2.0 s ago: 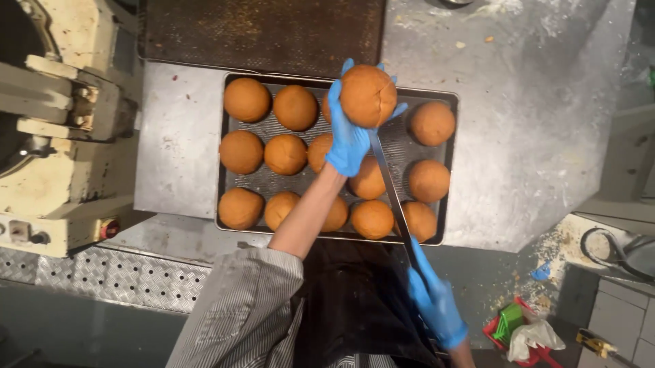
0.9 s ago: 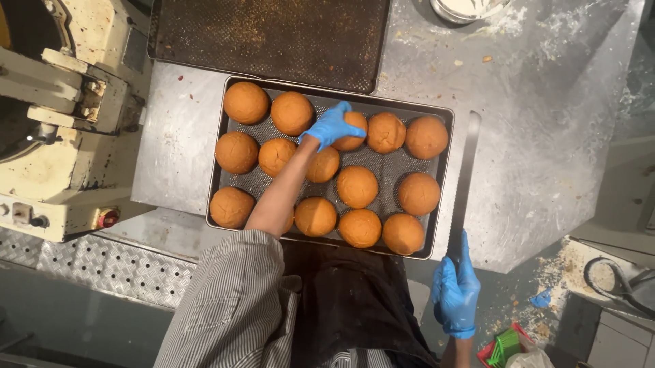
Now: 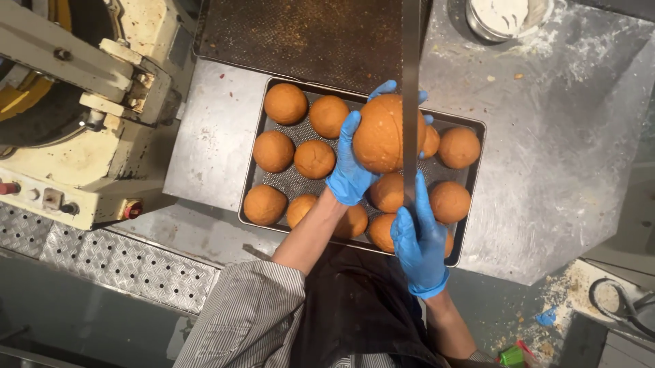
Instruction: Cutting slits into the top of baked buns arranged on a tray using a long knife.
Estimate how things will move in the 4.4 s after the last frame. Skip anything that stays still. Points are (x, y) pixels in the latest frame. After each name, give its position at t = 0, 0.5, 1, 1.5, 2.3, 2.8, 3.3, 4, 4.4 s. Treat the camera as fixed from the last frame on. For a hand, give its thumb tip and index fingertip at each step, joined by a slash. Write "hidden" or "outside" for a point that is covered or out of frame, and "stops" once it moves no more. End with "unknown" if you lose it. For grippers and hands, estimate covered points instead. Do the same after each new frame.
long serrated knife: (410, 107) (380, 138) (364, 109) (345, 88) (402, 117) (356, 105) (347, 120) (337, 87) (354, 162)
round baked bun: (388, 133) (363, 132) (361, 129) (356, 127) (330, 126) (339, 135) (330, 126) (342, 124) (336, 118)
left hand: (351, 115)/(394, 87) (322, 125)/(358, 90) (319, 135)/(347, 98) (313, 124)/(353, 102) (285, 109)/(319, 91) (300, 125)/(331, 97) (289, 120)/(322, 85) (298, 122)/(328, 93) (293, 113)/(328, 87)
right hand: (399, 213)/(418, 176) (380, 237)/(392, 206) (371, 220)/(378, 187) (362, 208)/(370, 174) (393, 214)/(407, 181) (363, 202)/(371, 166) (357, 218)/(367, 185) (358, 212)/(366, 177) (361, 222)/(367, 189)

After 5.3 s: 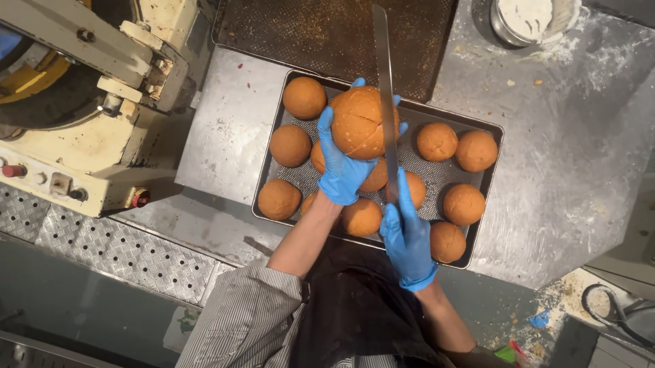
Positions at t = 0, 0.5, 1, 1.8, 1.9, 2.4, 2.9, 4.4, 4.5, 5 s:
long serrated knife: (388, 112) (392, 114) (390, 86) (378, 98) (381, 155) (418, 212) (483, 199) (424, 100) (421, 100) (414, 127)
round baked bun: (363, 123) (371, 122) (376, 124) (379, 115) (378, 114) (397, 95) (409, 128) stops
round baked bun: (337, 104) (337, 104) (337, 104) (337, 104) (337, 104) (337, 104) (339, 105) (406, 127) stops
left hand: (329, 112)/(361, 85) (333, 105)/(362, 83) (342, 112)/(363, 95) (338, 109)/(368, 80) (335, 106)/(363, 79) (360, 86)/(377, 76) (379, 104)/(372, 93) (366, 98)/(400, 82) (355, 99)/(399, 78) (358, 104)/(391, 83)
right hand: (387, 209)/(399, 176) (389, 210)/(400, 179) (388, 189)/(398, 153) (382, 212)/(393, 179) (384, 226)/(395, 194) (427, 281)/(434, 251) (468, 269)/(481, 244) (410, 197)/(428, 164) (407, 199)/(425, 164) (401, 225)/(418, 196)

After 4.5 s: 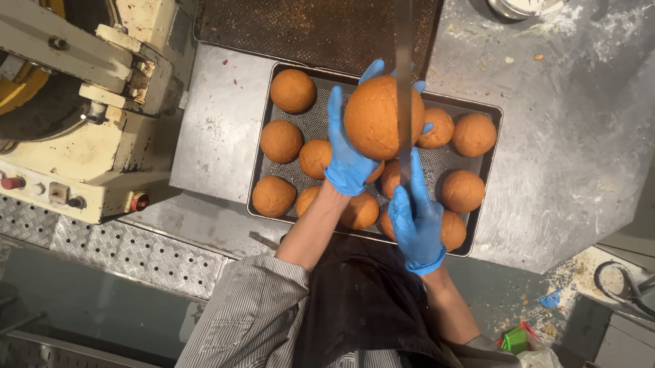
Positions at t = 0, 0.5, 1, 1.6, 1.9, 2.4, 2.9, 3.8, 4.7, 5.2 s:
long serrated knife: (404, 87) (401, 116) (384, 84) (374, 153) (370, 165) (402, 102) (371, 103) (366, 83) (419, 175) (381, 102)
round baked bun: (383, 118) (381, 115) (380, 119) (365, 119) (340, 94) (347, 113) (355, 118) (367, 120) (329, 89) (359, 106)
left hand: (335, 91)/(381, 66) (339, 96)/(373, 71) (332, 117)/(364, 79) (316, 112)/(352, 72) (295, 96)/(323, 55) (302, 101)/(331, 76) (316, 104)/(346, 77) (321, 112)/(353, 79) (286, 88)/(320, 70) (318, 100)/(351, 74)
right hand: (396, 190)/(412, 154) (393, 217)/(408, 186) (387, 201)/(397, 169) (383, 218)/(389, 189) (386, 234)/(390, 204) (397, 200)/(412, 165) (378, 201)/(388, 165) (380, 209)/(386, 175) (421, 244)/(429, 215) (381, 202)/(395, 166)

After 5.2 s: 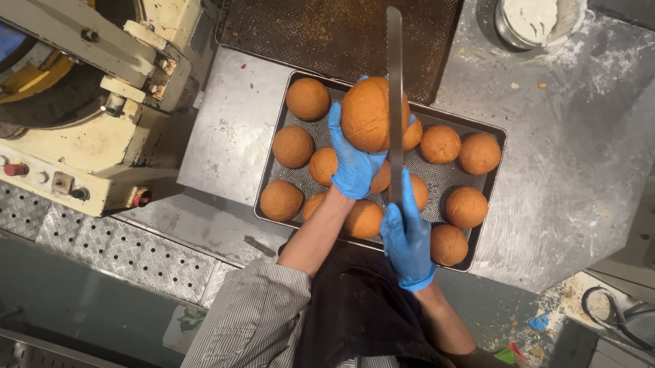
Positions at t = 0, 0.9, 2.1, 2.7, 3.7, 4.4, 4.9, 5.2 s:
long serrated knife: (395, 112) (384, 119) (381, 170) (454, 175) (395, 126) (396, 100) (391, 105) (384, 100)
round baked bun: (308, 99) (308, 99) (308, 99) (308, 99) (323, 90) (373, 134) (377, 128) (379, 132)
left hand: (334, 107)/(366, 85) (324, 113)/(343, 73) (334, 98)/(352, 68) (348, 108)/(342, 96) (289, 87)/(330, 86) (342, 123)/(376, 96) (346, 127)/(368, 96) (348, 133)/(367, 105)
right hand: (389, 208)/(404, 174) (378, 216)/(381, 206) (386, 234)/(398, 204) (446, 251)/(458, 222) (382, 206)/(398, 177) (391, 212)/(405, 177) (388, 215)/(400, 184) (387, 208)/(394, 176)

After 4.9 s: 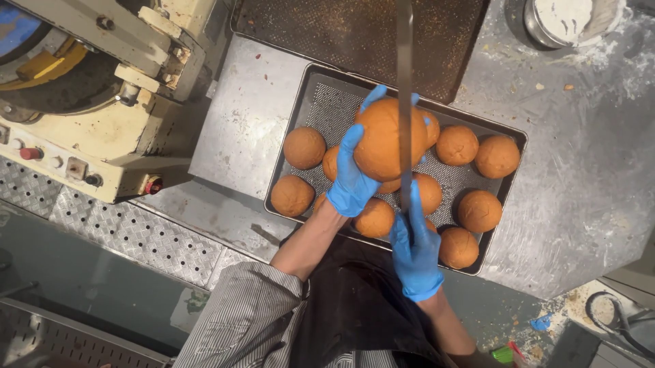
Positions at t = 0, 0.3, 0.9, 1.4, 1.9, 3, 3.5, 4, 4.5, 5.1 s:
long serrated knife: (405, 107) (398, 102) (381, 151) (366, 82) (412, 201) (377, 137) (382, 121) (373, 78) (366, 146) (407, 190)
round baked bun: (390, 138) (390, 141) (370, 130) (379, 127) (325, 88) (360, 119) (368, 127) (372, 119) (357, 117) (318, 82)
left hand: (358, 131)/(382, 98) (359, 137)/(381, 107) (324, 124)/(357, 77) (336, 122)/(366, 91) (287, 88)/(314, 70) (322, 103)/(351, 79) (325, 115)/(357, 84) (324, 109)/(364, 75) (309, 109)/(346, 69) (276, 83)/(308, 62)
right hand: (396, 220)/(410, 190) (396, 214)/(404, 181) (384, 236)/(394, 206) (381, 207)/(391, 174) (423, 270)/(426, 242) (382, 226)/(394, 192) (388, 220)/(393, 185) (376, 196)/(391, 159) (375, 219)/(385, 188) (426, 262)/(429, 233)

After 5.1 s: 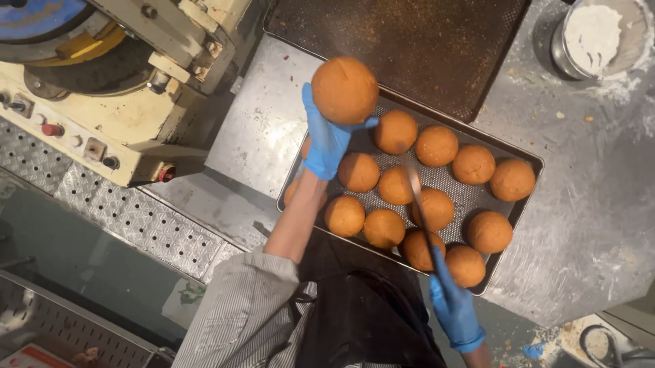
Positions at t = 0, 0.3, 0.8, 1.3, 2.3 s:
long serrated knife: (420, 204) (442, 126) (410, 114) (394, 127) (389, 83)
round baked bun: (344, 90) (385, 125) (390, 131) (380, 119) (385, 122)
left hand: (304, 87)/(337, 69) (344, 109)/(375, 88) (353, 108)/(390, 90) (347, 100)/(381, 78) (346, 104)/(387, 94)
right hand: (432, 279)/(438, 249) (425, 223)/(444, 191) (401, 209)/(415, 176) (392, 226)/(405, 193) (382, 201)/(389, 179)

